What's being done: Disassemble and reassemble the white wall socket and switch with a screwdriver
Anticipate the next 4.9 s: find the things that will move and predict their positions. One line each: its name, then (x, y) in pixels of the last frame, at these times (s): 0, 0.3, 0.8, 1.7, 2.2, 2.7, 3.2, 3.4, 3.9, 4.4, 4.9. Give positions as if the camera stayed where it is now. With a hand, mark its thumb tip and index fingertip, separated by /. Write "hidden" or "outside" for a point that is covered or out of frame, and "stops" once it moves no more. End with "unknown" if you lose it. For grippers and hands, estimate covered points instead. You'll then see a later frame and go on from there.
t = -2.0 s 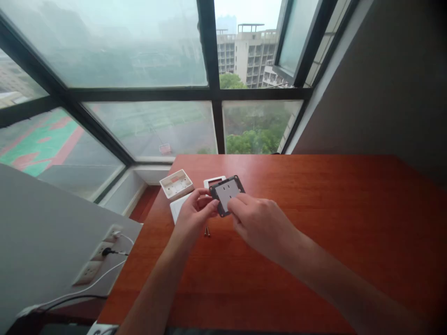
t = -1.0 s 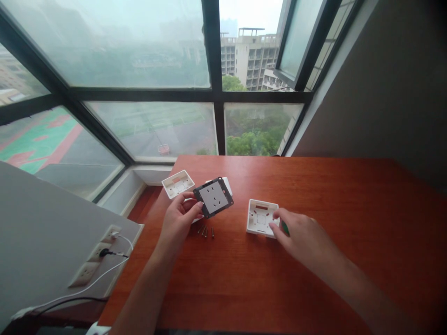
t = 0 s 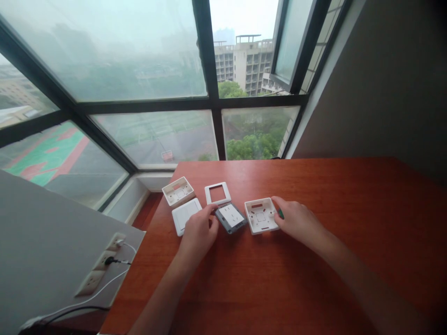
white plastic mounting box: (262, 216) (262, 216) (262, 216) (262, 216) (262, 216) (262, 216) (262, 216) (262, 216) (262, 216) (262, 216) (251, 193)
white square cover frame: (217, 194) (217, 194) (218, 193) (235, 242) (252, 284) (259, 280) (253, 261) (255, 264) (227, 224) (228, 224) (229, 212)
green-handled screwdriver: (281, 213) (281, 213) (282, 215) (281, 215) (281, 215) (284, 216) (286, 217) (288, 218) (289, 217) (288, 218) (268, 193)
left hand: (214, 217)/(220, 209) (214, 217)/(220, 206) (223, 201)/(220, 205) (232, 242)/(233, 221) (251, 269)/(255, 250) (260, 310)/(263, 272) (255, 281)/(255, 285) (254, 283)/(254, 287) (227, 239)/(228, 245) (230, 241)/(234, 221) (235, 222)/(235, 201)
right hand: (278, 214)/(272, 204) (277, 213)/(273, 204) (277, 214)/(274, 204) (277, 215)/(273, 205) (277, 214)/(272, 204) (278, 215)/(275, 205) (276, 215)/(275, 204) (278, 216)/(276, 206) (280, 216)/(277, 205) (279, 217)/(275, 206) (262, 194)/(259, 190)

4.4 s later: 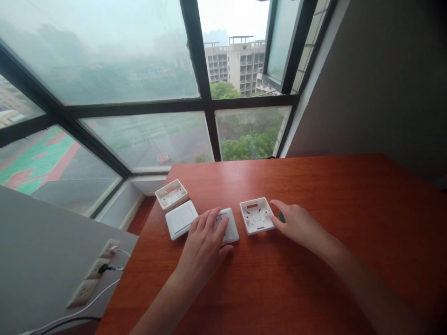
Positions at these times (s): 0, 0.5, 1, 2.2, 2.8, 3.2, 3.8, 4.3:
dark-rimmed white socket module: (222, 226) (222, 213) (221, 209) (201, 203) stops
white plastic mounting box: (257, 216) (245, 193) hidden (204, 181) stops
white square cover frame: (222, 226) (223, 213) (223, 209) (201, 203) stops
green-handled screwdriver: (282, 217) (262, 193) hidden (263, 204) (243, 206) (239, 205) (222, 206) (222, 206)
left hand: (225, 243)/(228, 222) (230, 224)/(229, 202) (229, 217)/(226, 198) (206, 214)/(210, 201) (254, 255)/(254, 257) (252, 258)/(256, 257) (262, 257)/(266, 248) (269, 248)/(271, 236)
right hand: (273, 216)/(269, 205) (256, 194)/(254, 190) unknown

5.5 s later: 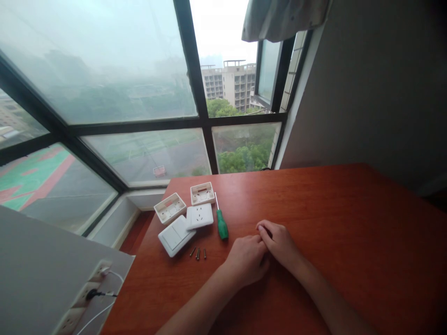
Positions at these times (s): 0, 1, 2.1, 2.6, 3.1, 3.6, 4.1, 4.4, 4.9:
dark-rimmed white socket module: (200, 216) (200, 216) (200, 216) (200, 216) (200, 216) (200, 216) (200, 216) (200, 216) (208, 220)
white plastic mounting box: (202, 194) (202, 194) (202, 194) (202, 193) (202, 193) (218, 189) (259, 226) (261, 233) (261, 234)
white square cover frame: (200, 216) (200, 216) (200, 216) (200, 216) (200, 216) (200, 216) (200, 216) (200, 216) (208, 220)
green-handled screwdriver: (220, 218) (220, 218) (220, 215) (251, 210) (254, 211) (275, 209) (272, 214) stops
left hand: (266, 260)/(268, 252) (265, 259)/(270, 251) (233, 241)/(233, 247) (192, 204)/(197, 205) (202, 199)/(202, 204) (224, 197)/(224, 202) (269, 244)/(267, 244) (269, 249)/(266, 247) (214, 230)/(218, 209)
right hand: (261, 228)/(257, 234) (261, 228)/(256, 234) (220, 227)/(222, 217) (255, 220)/(254, 217) (257, 218)/(257, 217) (274, 214)/(272, 215) unknown

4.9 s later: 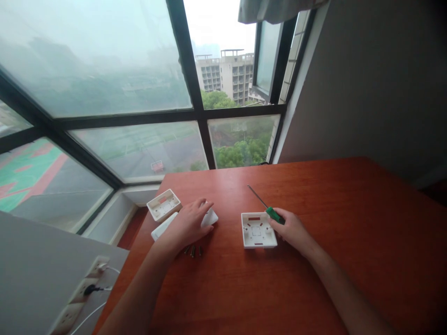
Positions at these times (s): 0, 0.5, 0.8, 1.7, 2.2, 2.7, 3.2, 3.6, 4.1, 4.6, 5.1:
dark-rimmed white socket module: (203, 218) (228, 227) (228, 229) (251, 228) (254, 228) (252, 230) (251, 232) (248, 226) (248, 226) (249, 226) (249, 230)
white plastic mounting box: (258, 230) (262, 230) (260, 230) (254, 233) hidden hidden hidden hidden hidden hidden (251, 239)
white square cover frame: (203, 218) (228, 227) (228, 229) (251, 228) (255, 228) (253, 230) (251, 232) (247, 226) (248, 226) (249, 226) (236, 215)
green-handled screwdriver: (270, 211) (273, 211) (271, 212) (264, 210) (267, 209) (264, 215) (281, 222) (307, 267) (300, 269) (298, 274) (305, 267)
left hand: (210, 227)/(214, 205) (237, 235)/(228, 215) (229, 250)/(234, 217) (248, 246)/(254, 215) (255, 253)/(259, 215) (260, 252)/(257, 216) (254, 258)/(257, 218) (252, 245)/(250, 215) (252, 244)/(252, 216) (256, 244)/(252, 215) (239, 222)/(236, 201)
right hand: (269, 219)/(266, 219) (271, 219)/(268, 218) (270, 219)/(267, 216) (261, 216)/(258, 214) (264, 214)/(261, 215) (264, 225)/(258, 217) (285, 230)/(275, 221) (316, 280)/(300, 262) (309, 283)/(294, 263) (301, 278)/(289, 275) (311, 279)/(299, 264)

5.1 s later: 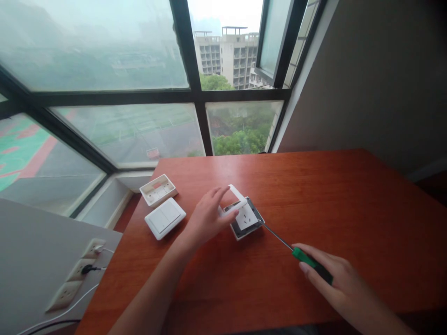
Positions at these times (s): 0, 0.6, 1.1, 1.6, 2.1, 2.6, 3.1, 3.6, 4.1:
white square cover frame: (231, 202) (208, 198) stops
green-handled screwdriver: (298, 253) (294, 243) (291, 233) (288, 232) (286, 234) (287, 233) (291, 230) (290, 232) (289, 233)
left hand: (235, 210)/(232, 188) (222, 207)/(224, 193) (243, 239)/(251, 212) (243, 235)/(249, 211) (244, 233)/(249, 211) (243, 235)/(249, 211) (201, 226)/(203, 222) (188, 243)/(192, 242) (197, 238)/(200, 237)
right hand: (302, 263)/(291, 250) (297, 250)/(288, 240) (294, 241)/(286, 231) (291, 239)/(283, 230) (288, 240)/(281, 233) (289, 241)/(282, 233) (293, 237)/(287, 229) (292, 240)/(285, 231) (292, 241)/(285, 232)

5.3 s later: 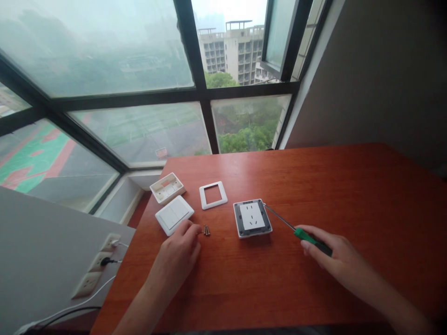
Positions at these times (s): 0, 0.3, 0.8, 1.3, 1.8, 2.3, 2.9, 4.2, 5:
green-handled screwdriver: (299, 233) (298, 232) (301, 234) (304, 235) (304, 234) (304, 234) (304, 233) (291, 195) (285, 195)
small metal screw: (191, 230) (191, 230) (191, 230) (191, 230) (191, 230) (191, 230) (191, 230) (191, 230) (262, 211)
left hand: (196, 238)/(202, 236) (212, 235)/(219, 236) (250, 211)/(258, 211) (259, 210)/(267, 211) (260, 212)/(266, 213) (261, 211)/(265, 212) (260, 212)/(265, 211) (253, 232)/(256, 209) (254, 234)/(255, 210)
right hand: (302, 241)/(294, 232) (302, 241)/(294, 231) (305, 242)/(296, 231) (309, 244)/(299, 232) (309, 243)/(299, 232) (309, 243)/(299, 233) (311, 243)/(300, 230) (303, 179)/(304, 180) (293, 181)/(298, 181)

